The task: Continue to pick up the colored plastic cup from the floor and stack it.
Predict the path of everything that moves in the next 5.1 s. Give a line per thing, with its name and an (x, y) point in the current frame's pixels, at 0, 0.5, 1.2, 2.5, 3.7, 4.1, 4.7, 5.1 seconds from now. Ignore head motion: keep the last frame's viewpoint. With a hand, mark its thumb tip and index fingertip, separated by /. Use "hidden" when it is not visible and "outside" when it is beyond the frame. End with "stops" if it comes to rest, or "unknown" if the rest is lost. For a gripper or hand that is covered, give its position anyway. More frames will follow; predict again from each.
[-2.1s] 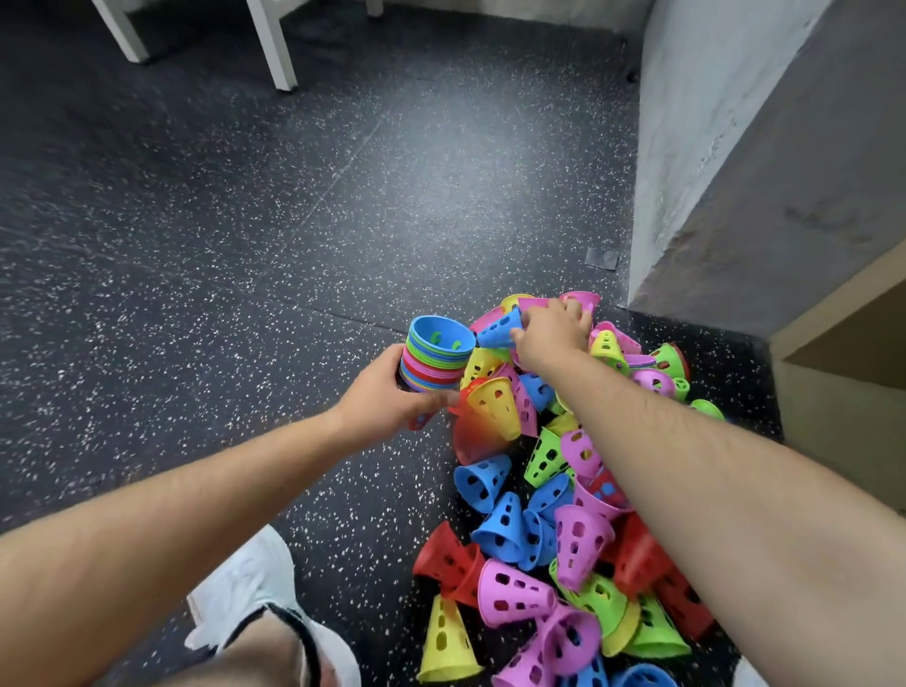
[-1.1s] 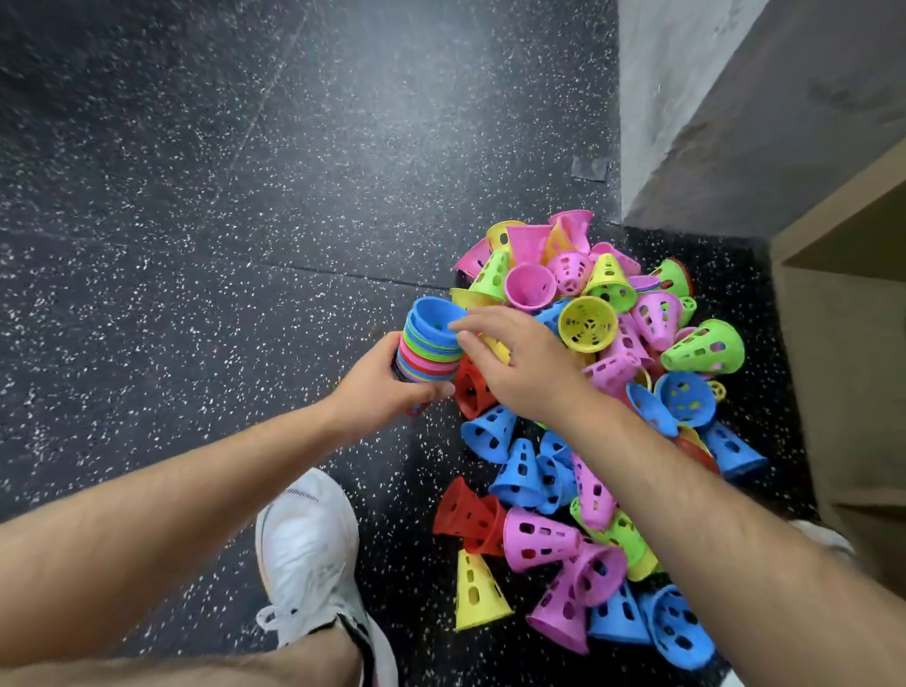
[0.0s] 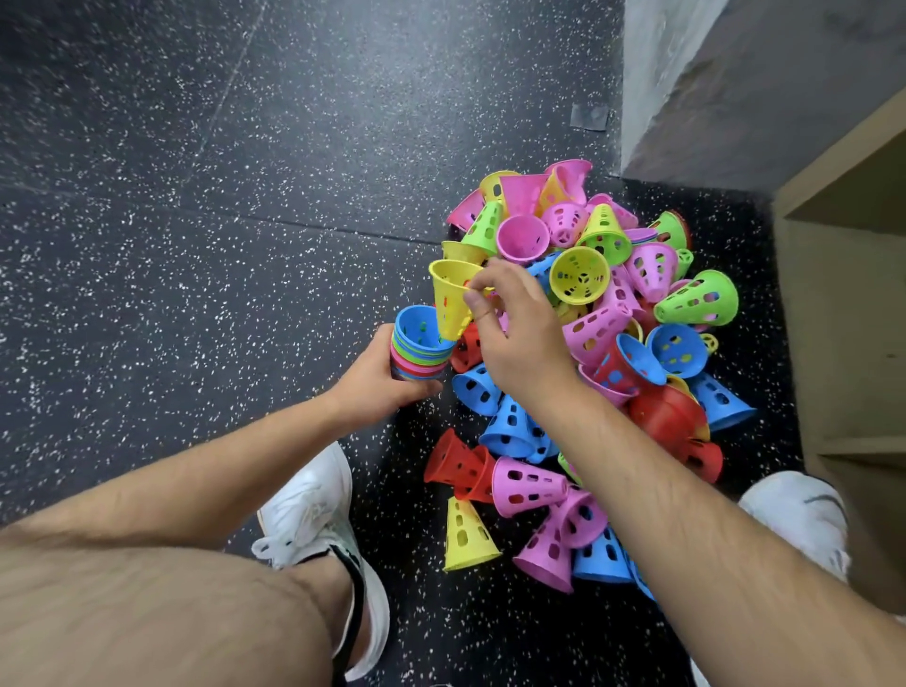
stack of colored cups: (420, 347) (417, 349) (411, 347) (416, 350) (425, 359) (427, 364) (419, 377) (418, 375)
yellow plastic cup: (454, 295) (422, 328) (413, 329) hidden hidden hidden hidden hidden
red plastic cup: (460, 300) (460, 300) (452, 293) (419, 329) hidden hidden hidden hidden
red plastic cup: (467, 348) (467, 348) (467, 348) (463, 338) (432, 340) (436, 348) hidden hidden
blue plastic cup: (477, 390) (477, 390) (477, 390) (477, 390) (478, 394) (493, 355) (447, 356) (425, 361)
left hand: (436, 391)/(414, 341) (435, 390)/(413, 341) (431, 390)/(405, 342) (434, 395)/(410, 344) (429, 406)/(416, 349) (428, 413)/(418, 350) (428, 420)/(418, 354) (429, 422)/(413, 354)
right hand: (473, 294)/(472, 293) (433, 353)/(444, 328) (457, 294)/(462, 299) (475, 342)/(472, 321) (468, 405)/(465, 398) (467, 386)/(506, 346) (434, 376)/(457, 321) (479, 411)/(464, 403)

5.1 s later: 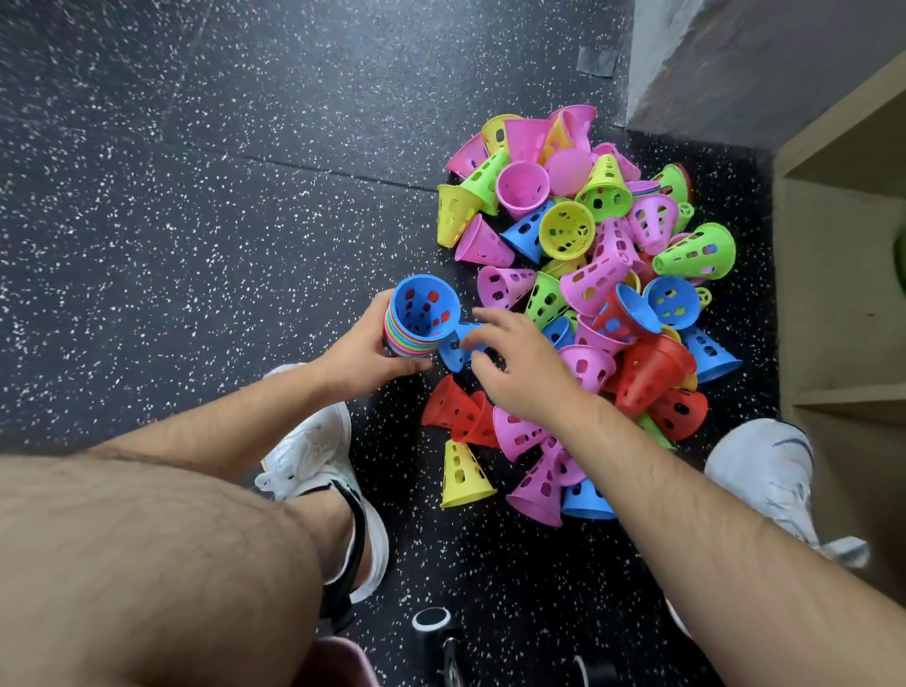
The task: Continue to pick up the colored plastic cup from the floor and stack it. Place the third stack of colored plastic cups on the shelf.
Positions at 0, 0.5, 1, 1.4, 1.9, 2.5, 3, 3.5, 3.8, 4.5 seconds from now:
stack of colored cups: (419, 320) (415, 318) (426, 304) (429, 305) (428, 309) (432, 313) (431, 316) (442, 323) (453, 318) hidden
blue plastic cup: (425, 307) (420, 305) (433, 286) hidden hidden hidden hidden hidden hidden hidden
blue plastic cup: (457, 348) (478, 324) (489, 235) (439, 283) (436, 290) (441, 298) (435, 293) hidden hidden hidden
red plastic cup: (447, 405) (447, 405) (447, 405) (447, 405) (445, 409) (506, 299) (474, 283) (456, 308) (466, 302) hidden
left hand: (429, 366)/(413, 300) (425, 364)/(413, 298) (435, 353)/(420, 295) (435, 352)/(426, 292) (429, 361)/(418, 299) (425, 361)/(423, 299) (428, 361)/(427, 298) (430, 368)/(432, 304) (452, 370)/(449, 301) unknown
right hand: (479, 355)/(464, 348) (510, 354)/(498, 339) (512, 254)/(506, 245) (463, 317)/(461, 274) (445, 406)/(425, 378) (525, 315)/(523, 309) (491, 303)/(488, 290) (489, 362)/(493, 337) (484, 354)/(482, 330) unknown

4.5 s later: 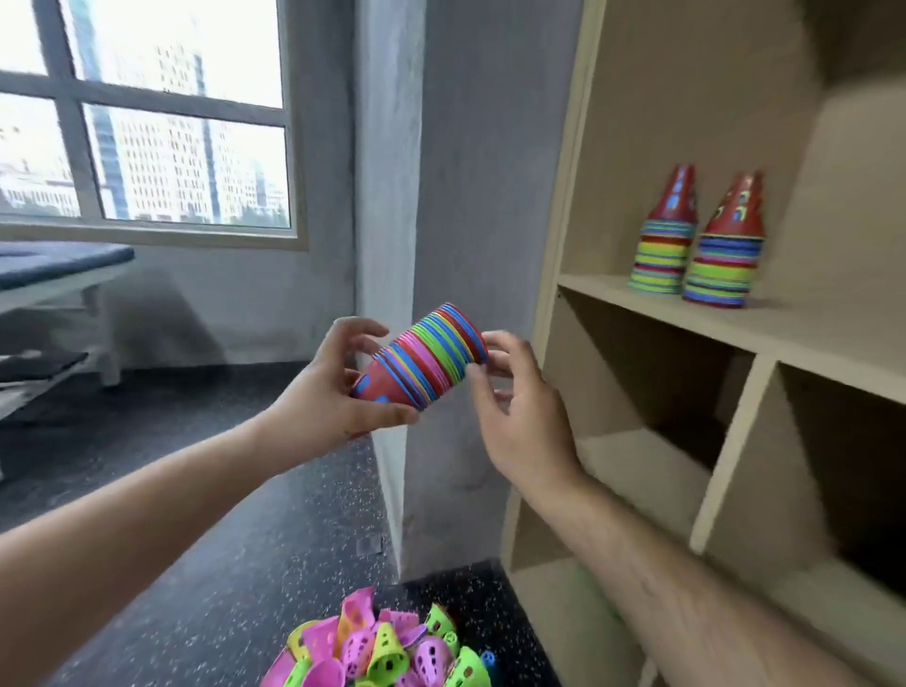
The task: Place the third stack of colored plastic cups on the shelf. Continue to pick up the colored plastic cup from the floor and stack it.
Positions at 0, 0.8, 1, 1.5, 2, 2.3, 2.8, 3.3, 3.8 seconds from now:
stack of colored cups: (422, 361) (799, 229) (805, 248) (830, 212) hidden hidden hidden hidden hidden
left hand: (412, 422)/(388, 341) (808, 196)/(752, 164) (809, 228)/(780, 181) (693, 298)/(702, 263) outside/(346, 686) outside outside outside outside
right hand: (472, 367)/(481, 340) (765, 281)/(793, 286) (776, 290)/(808, 269) (754, 264)/(757, 235) outside outside outside outside outside

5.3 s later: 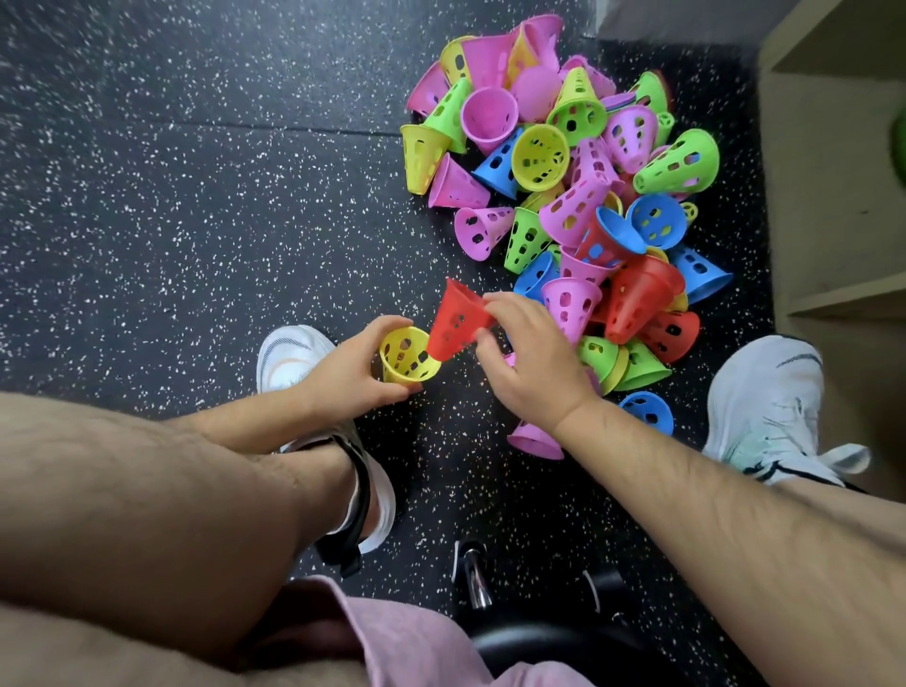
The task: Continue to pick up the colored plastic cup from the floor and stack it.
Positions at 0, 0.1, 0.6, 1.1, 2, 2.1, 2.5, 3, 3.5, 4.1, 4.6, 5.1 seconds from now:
yellow plastic cup: (408, 357) (414, 358) (436, 376) (425, 389) (441, 383) hidden hidden hidden hidden hidden hidden hidden
red plastic cup: (457, 319) (438, 313) (452, 367) (445, 375) (438, 372) hidden hidden hidden hidden hidden hidden hidden
pink plastic cup: (534, 364) (534, 364) (534, 364) (503, 374) (475, 361) (475, 380) (503, 425) (492, 407) (487, 405) (489, 388) hidden hidden
pink plastic cup: (581, 385) (581, 385) (581, 385) (581, 385) (581, 385) (581, 385) (581, 385) (581, 385) (506, 368) (528, 328) (480, 365) (444, 364)
pink plastic cup: (535, 439) (535, 439) (535, 439) (535, 439) (535, 439) (535, 439) (535, 439) (532, 426) (522, 423) (507, 417) (507, 417) (490, 401)
stack of colored cups: hidden hidden hidden hidden hidden (459, 378) (484, 423) (469, 406) (469, 405) (471, 391) (463, 375) (439, 369)
left hand: (414, 392)/(412, 327) (425, 390)/(418, 325) (453, 404)/(456, 339) (437, 413)/(446, 351) (462, 408)/(455, 342) (466, 416)/(465, 348) (481, 458)/(494, 396) (464, 441)/(480, 383) (468, 433)/(486, 369) (470, 425)/(478, 367) (468, 412)/(472, 349) (445, 405)/(444, 342)
right hand: (482, 334)/(479, 320) (465, 336)/(462, 320) (473, 406)/(459, 360) (512, 418)/(477, 367) (453, 373)/(481, 355) (455, 395)/(478, 363) (549, 466)/(549, 451) (532, 453)/(537, 404) (516, 392)/(537, 348) (555, 353)/(547, 323) (503, 379)/(506, 361) (492, 443)/(478, 401)

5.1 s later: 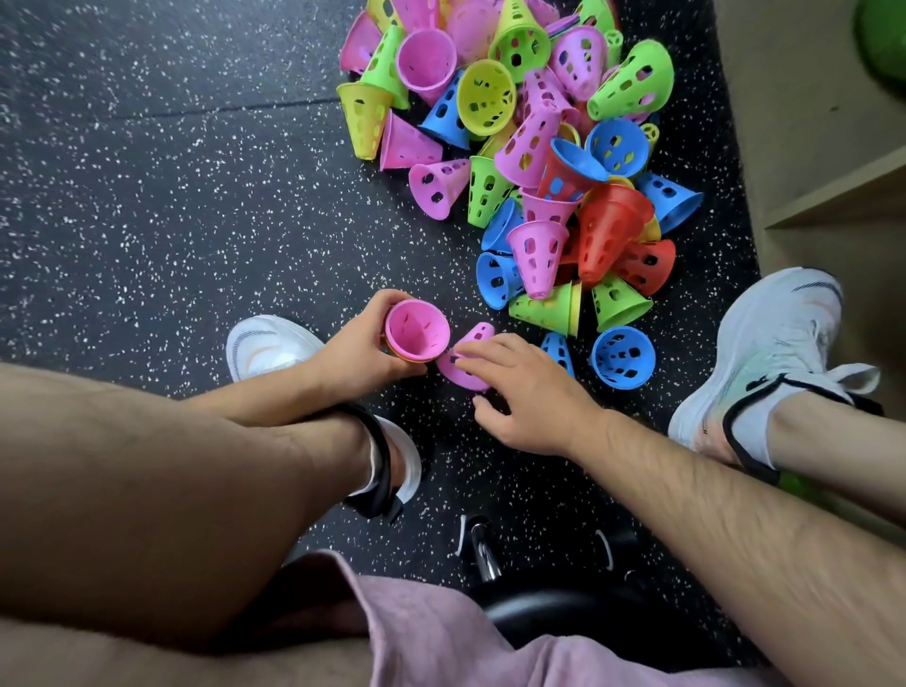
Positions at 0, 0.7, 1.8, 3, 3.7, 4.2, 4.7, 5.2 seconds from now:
pink plastic cup: (467, 358) (480, 299) (481, 347) hidden hidden hidden hidden hidden
blue plastic cup: (556, 351) hidden (575, 365) (608, 348) (573, 330) hidden hidden hidden
blue plastic cup: (623, 357) (623, 357) (623, 357) (602, 335) (569, 324) (508, 337) (496, 328) hidden
nested green and yellow cups: (549, 309) (549, 309) (549, 309) (549, 309) (551, 312) (552, 315) (573, 306) (504, 301)
stack of colored cups: (413, 336) (428, 343) (474, 354) (542, 359) (528, 347) (502, 346) (491, 338) (487, 332)
left hand: (425, 371)/(415, 307) (437, 376)/(434, 313) (472, 392)/(482, 326) (533, 393)/(551, 328) (531, 384)/(538, 320) (505, 384)/(507, 322) (490, 377)/(495, 316) (495, 370)/(493, 309)
right hand: (476, 401)/(458, 362) (480, 327)/(503, 291) (557, 348)/(550, 339) (601, 366)/(628, 314) (585, 341)/(591, 312) (558, 318)/(574, 328) (606, 308)/(605, 302) (525, 317)/(522, 304)

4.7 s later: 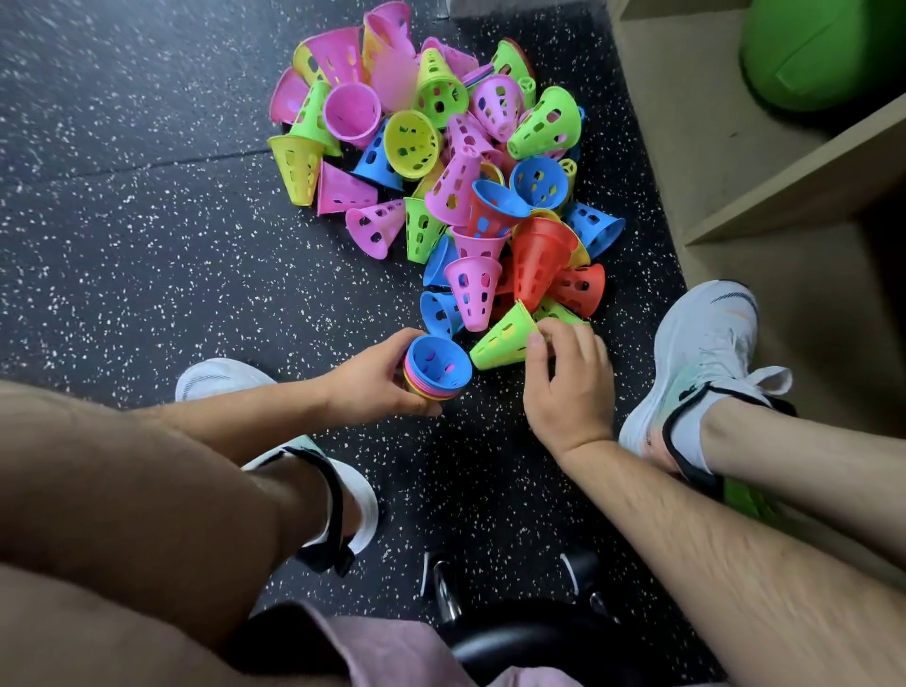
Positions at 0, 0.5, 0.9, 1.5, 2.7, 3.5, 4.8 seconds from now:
nested green and yellow cups: (505, 337) (438, 339) (447, 330) (519, 248) hidden hidden hidden
red plastic cup: (541, 258) (541, 258) (541, 258) (552, 245) (484, 141) (444, 193) hidden
nested blue and red cups: (495, 208) (495, 208) (495, 208) (495, 208) (495, 208) (498, 201) (441, 149)
stack of colored cups: (435, 373) (430, 368) (443, 345) (515, 263) (476, 182) (441, 211) (446, 152)
left hand: (437, 411)/(437, 350) (440, 404)/(434, 344) (449, 386)/(443, 328) (525, 307)/(514, 244) (493, 242)/(475, 167) (452, 266)/(437, 200) (468, 201)/(445, 148)
right hand: (538, 336)/(539, 329) (459, 352)/(457, 339) (483, 327)/(480, 314) (556, 241)/(563, 230) (493, 132)/(487, 101) (485, 215)/(496, 205) (520, 121)/(502, 121)

